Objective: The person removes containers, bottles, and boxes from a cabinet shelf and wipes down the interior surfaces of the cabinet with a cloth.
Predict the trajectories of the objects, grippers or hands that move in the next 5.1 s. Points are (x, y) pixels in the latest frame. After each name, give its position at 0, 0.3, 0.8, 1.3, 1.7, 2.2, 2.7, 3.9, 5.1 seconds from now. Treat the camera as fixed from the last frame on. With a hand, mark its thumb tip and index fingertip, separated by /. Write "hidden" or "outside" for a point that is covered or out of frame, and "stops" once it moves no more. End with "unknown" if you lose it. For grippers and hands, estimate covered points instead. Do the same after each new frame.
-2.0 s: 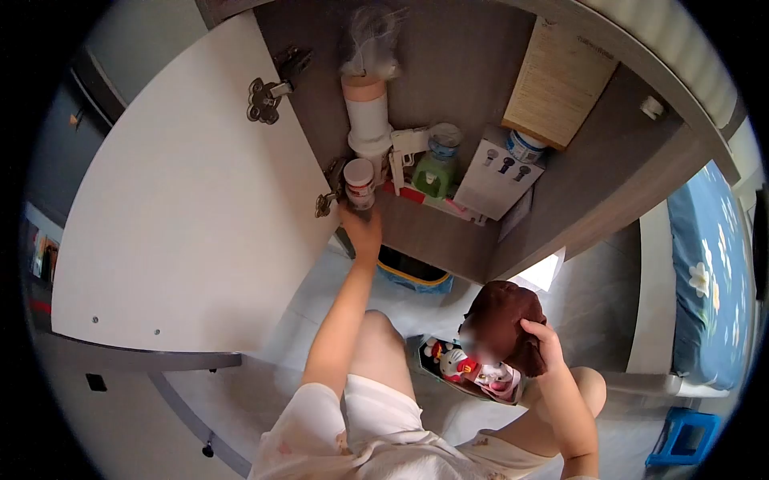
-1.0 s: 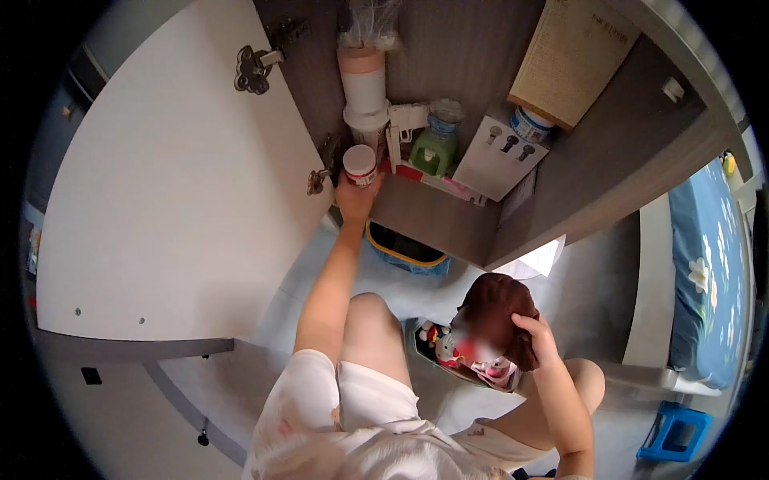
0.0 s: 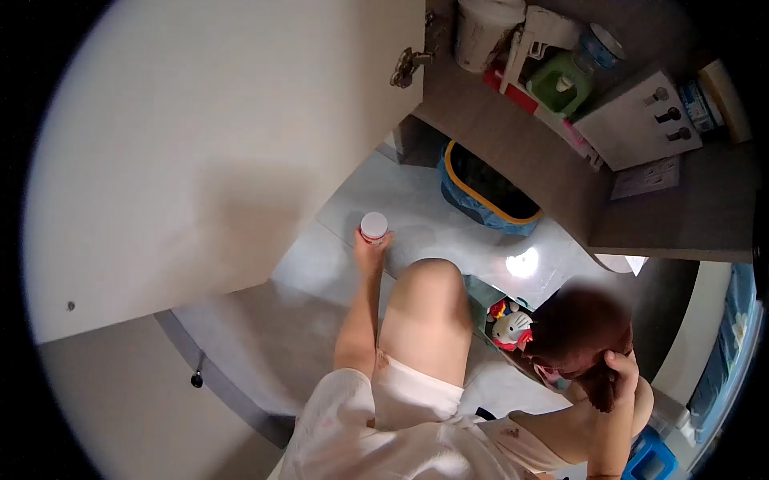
small jar with white lid: (374, 227) (366, 243) (362, 260) stops
white toy pistol: (537, 36) (537, 36) (537, 36) (537, 36) (537, 36) (534, 37) (510, 60) hidden hidden
dark brown cloth: (579, 336) (578, 334) (584, 337) (601, 328) (616, 320) (605, 322) (608, 326) (549, 393) (538, 372)
left hand: (391, 232)/(366, 225) (387, 240)/(366, 235) (381, 257)/(363, 251) (346, 280)/(334, 265) (517, 76)/(492, 52) (534, 66)/(518, 53) (508, 102)/(497, 95) (631, 260)/(642, 232) (549, 24)/outside
right hand: (610, 355)/(605, 306) (604, 350)/(600, 310) (610, 355)/(601, 311) (627, 337)/(614, 307) (635, 330)/(620, 300) (623, 337)/(609, 308) (625, 337)/(609, 308) (555, 416)/(538, 381) (544, 391)/(531, 361)

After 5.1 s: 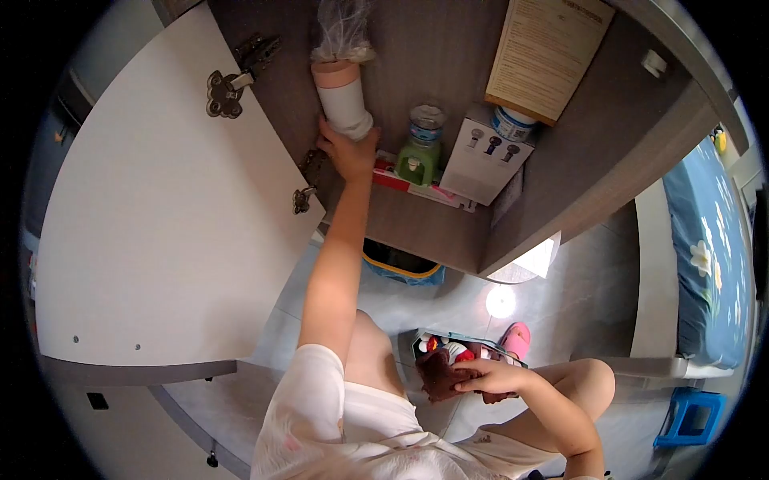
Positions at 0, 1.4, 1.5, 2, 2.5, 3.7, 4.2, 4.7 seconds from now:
clear plastic bag with white cable: (342, 31) (345, 14) (348, 12) (346, 142) (293, 350) (283, 351) stops
dark brown cloth: (449, 376) (455, 370) (456, 369) (454, 368) (447, 371) (433, 377) (441, 384) (446, 381)
left hand: (378, 129)/(318, 117) (370, 42)/(300, 29) (371, 36)/(306, 29) (364, 177)/(309, 134) (311, 357)/(283, 353) (375, 135)/(322, 117) (371, 130)/(319, 116) (367, 139)/(322, 115)
right hand: (455, 387)/(445, 370) (463, 386)/(454, 370) (463, 385)/(452, 369) (466, 386)/(461, 373) (461, 383)/(457, 367) (445, 390)/(440, 375) (454, 400)/(446, 387) (456, 400)/(447, 386)

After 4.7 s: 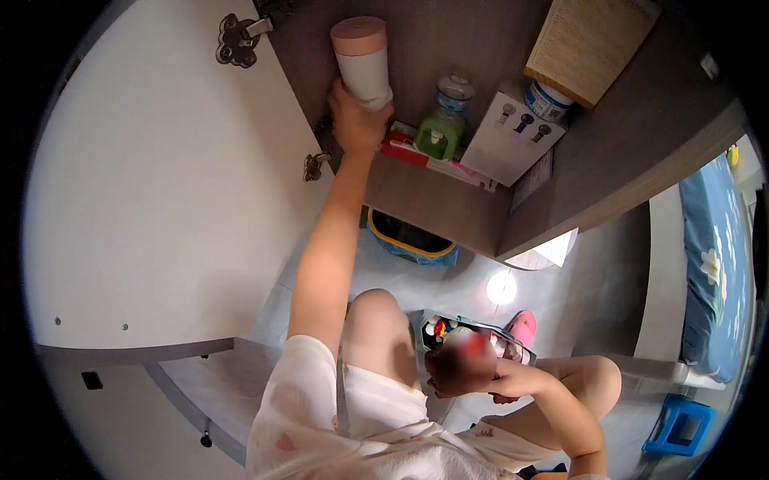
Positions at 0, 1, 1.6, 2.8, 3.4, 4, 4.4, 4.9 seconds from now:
white cylindrical humidifier with pink top: (363, 59) (370, 56) (360, 54) (321, 220) (333, 255) (330, 261) (332, 269) (331, 268)
white printed cup: hidden (374, 135) (375, 136) hidden hidden hidden hidden (351, 277)
white plastic cup lid: (376, 102) (382, 99) (377, 97) (349, 268) (350, 279) stops
dark brown cloth: (459, 370) (464, 366) (461, 367) (454, 359) (449, 356) (455, 359) stops
left hand: (389, 105)/(341, 77) (393, 107)/(342, 75) (388, 102)/(343, 75) (354, 276)/(329, 234) (357, 280)/(338, 261) (354, 278)/(328, 263) (359, 285)/(337, 268) (358, 278)/(342, 269)
right hand: (470, 390)/(459, 374) (474, 384)/(465, 365) (474, 387)/(463, 370) (469, 375)/(462, 358) (468, 375)/(463, 364) stops

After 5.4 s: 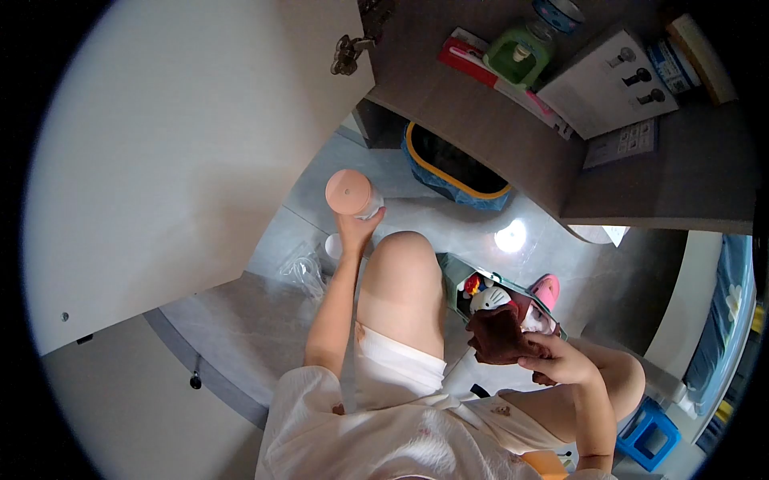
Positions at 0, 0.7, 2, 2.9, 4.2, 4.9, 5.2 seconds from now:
white cylindrical humidifier with pink top: (351, 194) (355, 191) (386, 195) (390, 198) (431, 205) (358, 192) (345, 194)
white printed cup: (374, 204) hidden (365, 200) (365, 200) (365, 200) (356, 216) (352, 219)
white plastic cup lid: (369, 209) (368, 212) (377, 214) (369, 213) (370, 202) (352, 207) (348, 213)
dark brown cloth: (500, 337) (500, 335) (497, 345) (414, 242) (452, 252) (406, 229) (389, 227)
left hand: (382, 208)/(366, 196) (381, 209)/(355, 192) (388, 217)/(353, 194) (383, 227)/(344, 202) (375, 223)/(363, 178) (367, 224)/(328, 179) (363, 225)/(344, 188)
right hand: (518, 365)/(512, 351) (516, 363)/(509, 347) (514, 341)/(510, 323) (385, 227)/(386, 173) (437, 234)/(452, 173) (366, 218)/(368, 159) (354, 219)/(352, 170)

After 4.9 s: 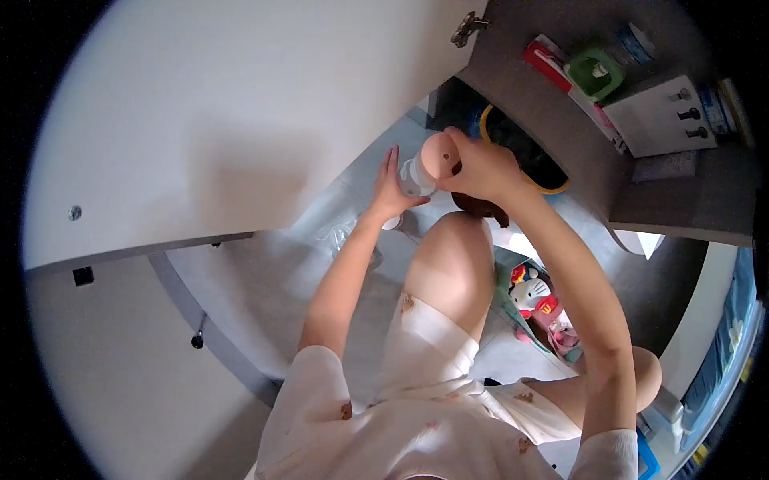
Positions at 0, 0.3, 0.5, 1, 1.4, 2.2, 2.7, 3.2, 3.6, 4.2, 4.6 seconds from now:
white cylindrical humidifier with pink top: (435, 161) (416, 163) stops
green mini water dispenser: (603, 67) (603, 67) (603, 67) (603, 67) (603, 67) (603, 67) (607, 49) (492, 210) (483, 202) (493, 207) (493, 207)
dark brown cloth: (481, 204) (459, 201) (460, 200) (504, 202) (528, 280) (608, 313) (603, 319) (609, 303) (619, 317) (623, 327) (595, 309)
left hand: (426, 198)/(395, 146) (425, 197)/(411, 157) (424, 192)/(410, 158) (416, 188)/(395, 155) (459, 276)/(503, 239) (607, 107)/(576, 56) (629, 89)/(602, 43) (507, 233)/(487, 198) (494, 211)/(473, 194) (497, 250)/(486, 240) (649, 130)/(632, 92)
right hand: (445, 186)/(453, 131) (426, 187)/(429, 139) (427, 185)/(430, 138) (485, 181)/(487, 142) (581, 301)/(553, 233) (627, 309)/(581, 294) (612, 322)/(582, 320) (617, 321)/(597, 292) (621, 358)/(611, 300) (638, 335)/(608, 307) (597, 312)/(568, 300)

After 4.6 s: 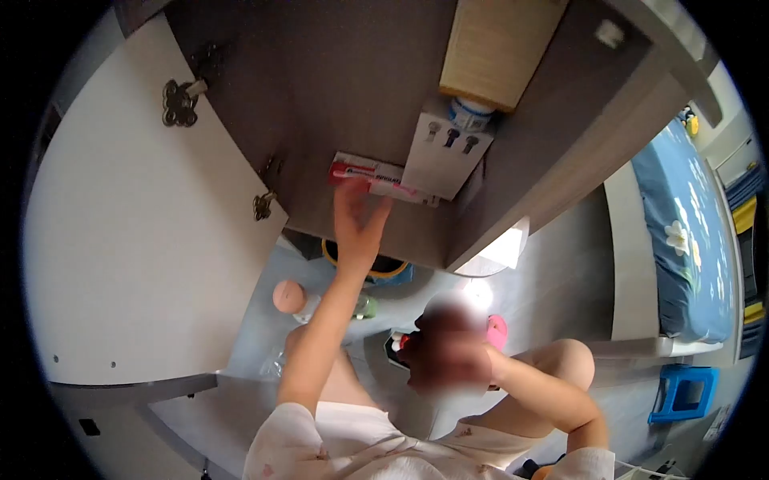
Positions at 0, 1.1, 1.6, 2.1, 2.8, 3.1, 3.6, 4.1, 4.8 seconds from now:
orange box with printed text: (500, 50) (496, 46) (497, 51) (398, 102) (453, 306) (448, 295) stops
white jar with blue label: (471, 113) (471, 113) (471, 113) (471, 113) (471, 113) (471, 113) (471, 113) (474, 105) (456, 313)
dark brown cloth: (445, 346) (461, 342) (451, 341) (464, 342) (435, 413) (441, 411) (444, 419) (435, 399) (443, 401)
left hand: (384, 201)/(363, 182) (495, 89)/(448, 52) (490, 89)/(452, 67) (413, 169)/(397, 134) (425, 318)/(427, 292) (428, 311)/(436, 285) (414, 317)/(410, 306) (488, 119)/(469, 74) (478, 338)/(471, 290)
right hand: (440, 348)/(420, 349) (462, 329)/(444, 325) (450, 339)/(432, 324) (468, 349)/(447, 329) (439, 431)/(458, 431) (452, 432)/(458, 433) (457, 440)/(454, 439) (436, 416)/(432, 419) (451, 424)/(460, 420)

